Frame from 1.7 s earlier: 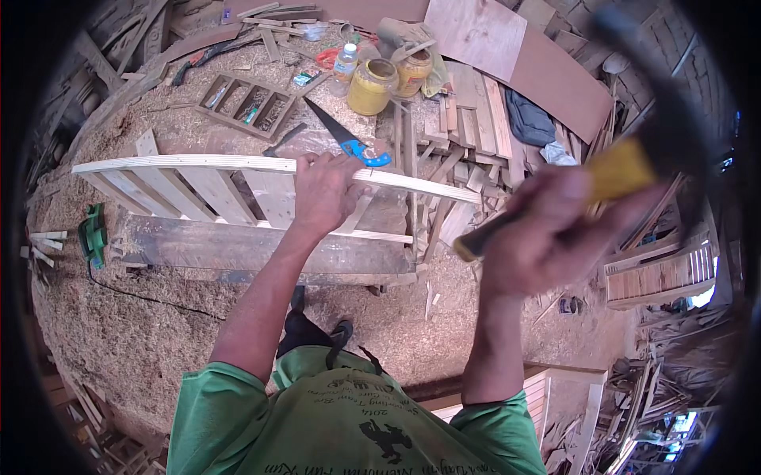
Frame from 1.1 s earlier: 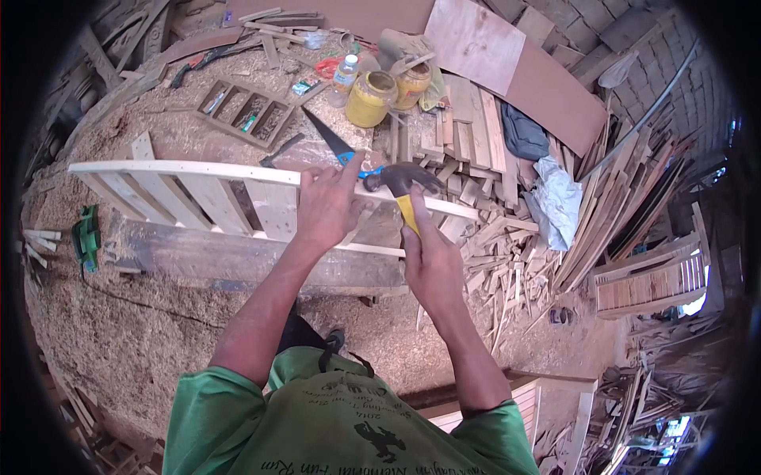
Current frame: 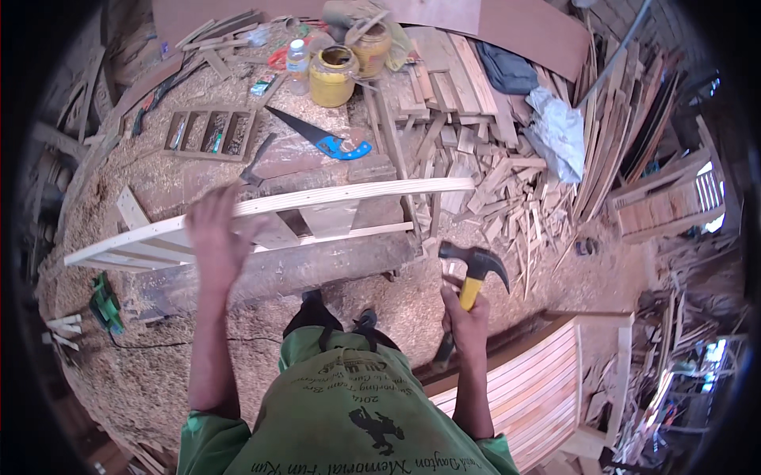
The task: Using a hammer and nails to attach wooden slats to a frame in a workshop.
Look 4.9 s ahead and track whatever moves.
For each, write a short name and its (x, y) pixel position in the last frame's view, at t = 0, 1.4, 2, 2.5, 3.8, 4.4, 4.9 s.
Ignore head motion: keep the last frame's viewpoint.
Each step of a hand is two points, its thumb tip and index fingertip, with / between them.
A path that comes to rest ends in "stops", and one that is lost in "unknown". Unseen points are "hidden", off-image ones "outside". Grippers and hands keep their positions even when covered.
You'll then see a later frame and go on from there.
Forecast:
claw hammer with yellow and black handle: (470, 291) (539, 258) (460, 200) (468, 198) (338, 190) (328, 200) (328, 190)
slatted wooden frame: (264, 226) (375, 205) (346, 194) (336, 182) (275, 195) (280, 196) (273, 197)
left hand: (264, 219)/(237, 184) (273, 217)/(302, 203) (240, 186)/(226, 163) (248, 156)/(251, 141) (229, 202)/(224, 179) (239, 155)/(244, 154) (241, 145)/(245, 146)
right hand: (442, 289)/(444, 281) (522, 244)/(521, 229) (453, 203)/(457, 189) (449, 201)/(461, 197) (318, 186)/(327, 188) (309, 184)/(330, 189) (312, 170)/(333, 183)

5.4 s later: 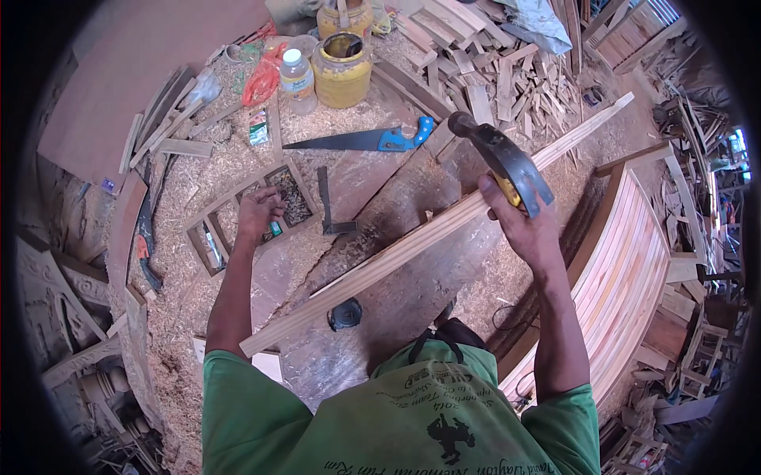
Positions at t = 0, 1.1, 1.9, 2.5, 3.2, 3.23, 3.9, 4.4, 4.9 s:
claw hammer with yellow and black handle: (508, 184) (467, 152) (475, 180) (478, 192) (473, 200) (481, 200) (472, 183) (489, 200) (362, 304)
slatted wooden frame: (446, 226) (498, 178) (490, 186) (480, 192) (471, 202) (470, 204) (491, 180) (491, 172) (481, 178)
small metal nail: hidden hidden (412, 200) (419, 202) (419, 207) (418, 211) stops
left hand: (277, 197)/(280, 189) (363, 185)/(361, 179) (382, 192)/(382, 180) (395, 192)/(388, 178) (403, 197)/(388, 188) (404, 197)/(389, 188) (382, 214)/(361, 193) (377, 208)/(356, 191) (386, 212)/(365, 194)
right hand: (482, 182)/(496, 184) (453, 160)/(461, 145) (497, 214)/(486, 162) (500, 217)/(485, 169) (497, 219)/(477, 176) (501, 222)/(489, 175) (481, 205)/(478, 161) (493, 222)/(499, 173) (366, 313)/(366, 297)

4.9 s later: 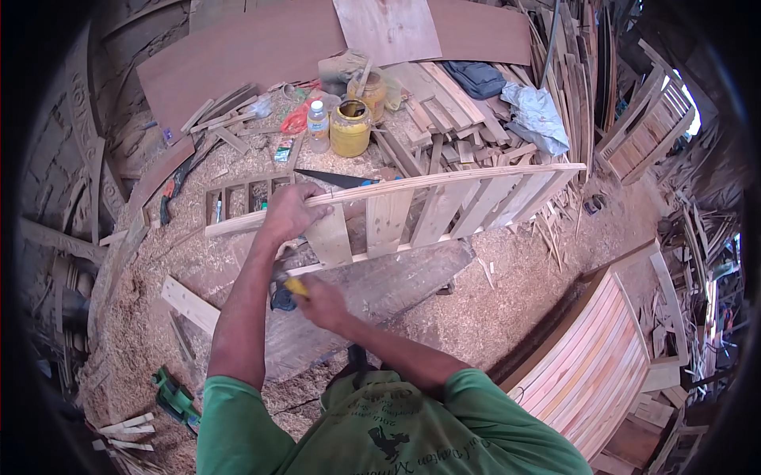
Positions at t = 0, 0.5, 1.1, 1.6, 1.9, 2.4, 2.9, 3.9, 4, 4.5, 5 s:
claw hammer with yellow and black handle: (296, 286) (289, 273) (394, 228) (378, 192) (392, 185) (369, 204) (397, 213) (379, 217) (380, 213) (404, 223) (407, 228)
slatted wooden frame: (407, 210) (401, 212) (390, 221) (390, 226) (385, 222) (389, 222) (379, 223) (428, 205) (430, 202) (387, 225) (367, 235)
left hand: (329, 212)/(321, 198) (329, 209)/(320, 198) (335, 215)/(326, 199) (337, 220)/(329, 206) (333, 218)/(323, 204) (335, 219)/(323, 178) (344, 234)/(338, 207) (275, 213)/(278, 204) (279, 211)/(282, 200) (284, 211)/(282, 210) (249, 210)/(247, 212)
right hand: (296, 295)/(301, 283) (287, 280)/(294, 269) (398, 255)/(394, 221) (384, 204)/(384, 162) (394, 210)/(389, 179) (374, 225)/(366, 191) (382, 216)/(393, 210) (366, 220)/(383, 215) (364, 214)/(382, 211) (383, 226)/(397, 221) (388, 228)/(397, 227)

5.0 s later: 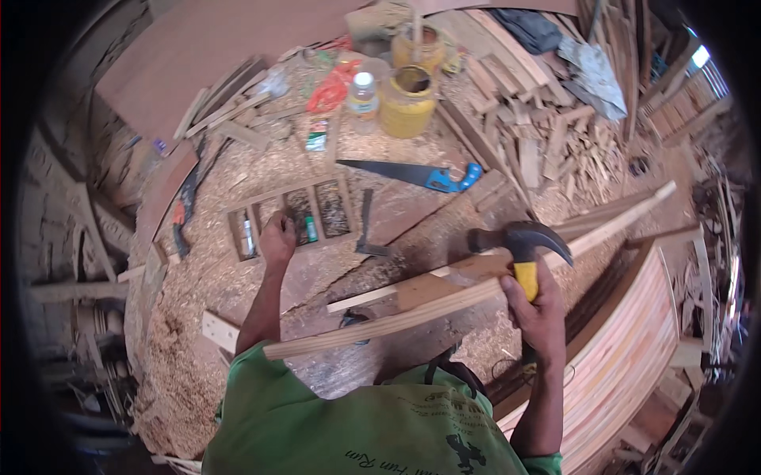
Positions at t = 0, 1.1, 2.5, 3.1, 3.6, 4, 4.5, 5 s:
claw hammer with yellow and black handle: (526, 275) (524, 269) (472, 300) (459, 303) (475, 281) (622, 294) (473, 296) (459, 280)
slatted wooden frame: (476, 283) (484, 276) (505, 265) (505, 266) (502, 259) (490, 266) (491, 258) (492, 253)
left hand: (288, 219)/(285, 220) (331, 223)/(332, 217) (392, 271)/(389, 258) (395, 266)/(389, 257) (393, 275)/(378, 255) (401, 271)/(384, 250) (398, 262)/(367, 209) (397, 261)/(355, 199)
right hand: (504, 278)/(511, 271) (500, 270)/(508, 262) (489, 318)/(489, 287) (481, 319)/(472, 284) (490, 296)/(487, 257) (581, 344)/(624, 286) (504, 307)/(508, 273) (483, 291)/(469, 257)

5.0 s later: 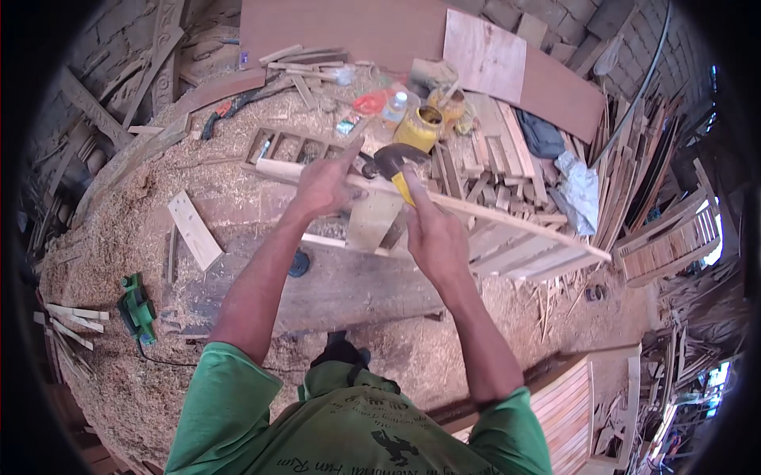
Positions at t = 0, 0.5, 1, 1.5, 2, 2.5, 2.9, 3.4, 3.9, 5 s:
claw hammer with yellow and black handle: (403, 186) (435, 206) (470, 211) (511, 222) (542, 231) (599, 222) (499, 245) (488, 314) (461, 249) (317, 167)
slatted wooden frame: (430, 226) (428, 230) (430, 231) (434, 231) (446, 221) (480, 194) (403, 189) (336, 268) (314, 279) (319, 281)
left hand: (363, 196)/(362, 142) (363, 203)/(360, 149) (359, 206)/(361, 152) (345, 204)/(340, 164) (404, 303)/(390, 298) (387, 243)/(392, 249) (314, 177)/(298, 210) (322, 229)/(283, 225) (312, 224)/(293, 227) (145, 299)/(144, 303)
right hand: (415, 211)/(416, 167) (438, 229)/(445, 189) (449, 226)/(463, 193) (503, 232)/(504, 216) (523, 229)/(527, 220) (608, 194)/(591, 188) (515, 213)/(498, 207) (498, 291)/(494, 295) (450, 231)/(450, 229) (376, 215)/(385, 192)

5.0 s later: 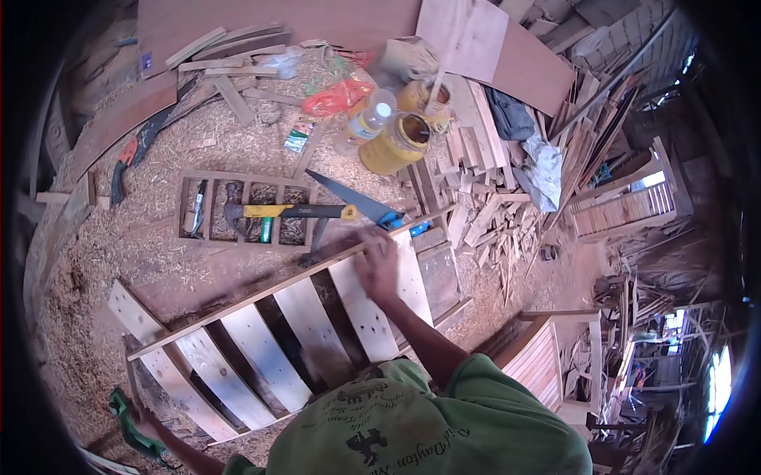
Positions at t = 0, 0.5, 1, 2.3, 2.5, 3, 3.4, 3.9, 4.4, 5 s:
short thin wooden strip: hidden (244, 321) (428, 231) (415, 228) (412, 227) (406, 225) (399, 226) (398, 226) (398, 225) (442, 289)
yellow pencil: hidden hidden hidden (441, 225) (438, 221) (420, 210) (416, 210) (411, 208) (411, 208) (467, 287)
left hand: (134, 399)/(134, 400) (219, 332)/(207, 316) (409, 233)/(404, 230) (408, 233)/(405, 232) (403, 231)/(401, 231) (400, 226)/(398, 226) (382, 229)/(392, 230) (379, 228)/(388, 227) (381, 226)/(390, 229) (418, 297)/(413, 307)
right hand: (359, 259)/(367, 234) (538, 270)/(534, 249) (630, 272)/(640, 265) (428, 226)/(424, 216) (424, 218)/(419, 210) (408, 216)/(406, 214) (406, 217)/(402, 216) (402, 216)/(398, 213) (404, 216)/(399, 213) (463, 287)/(456, 277)

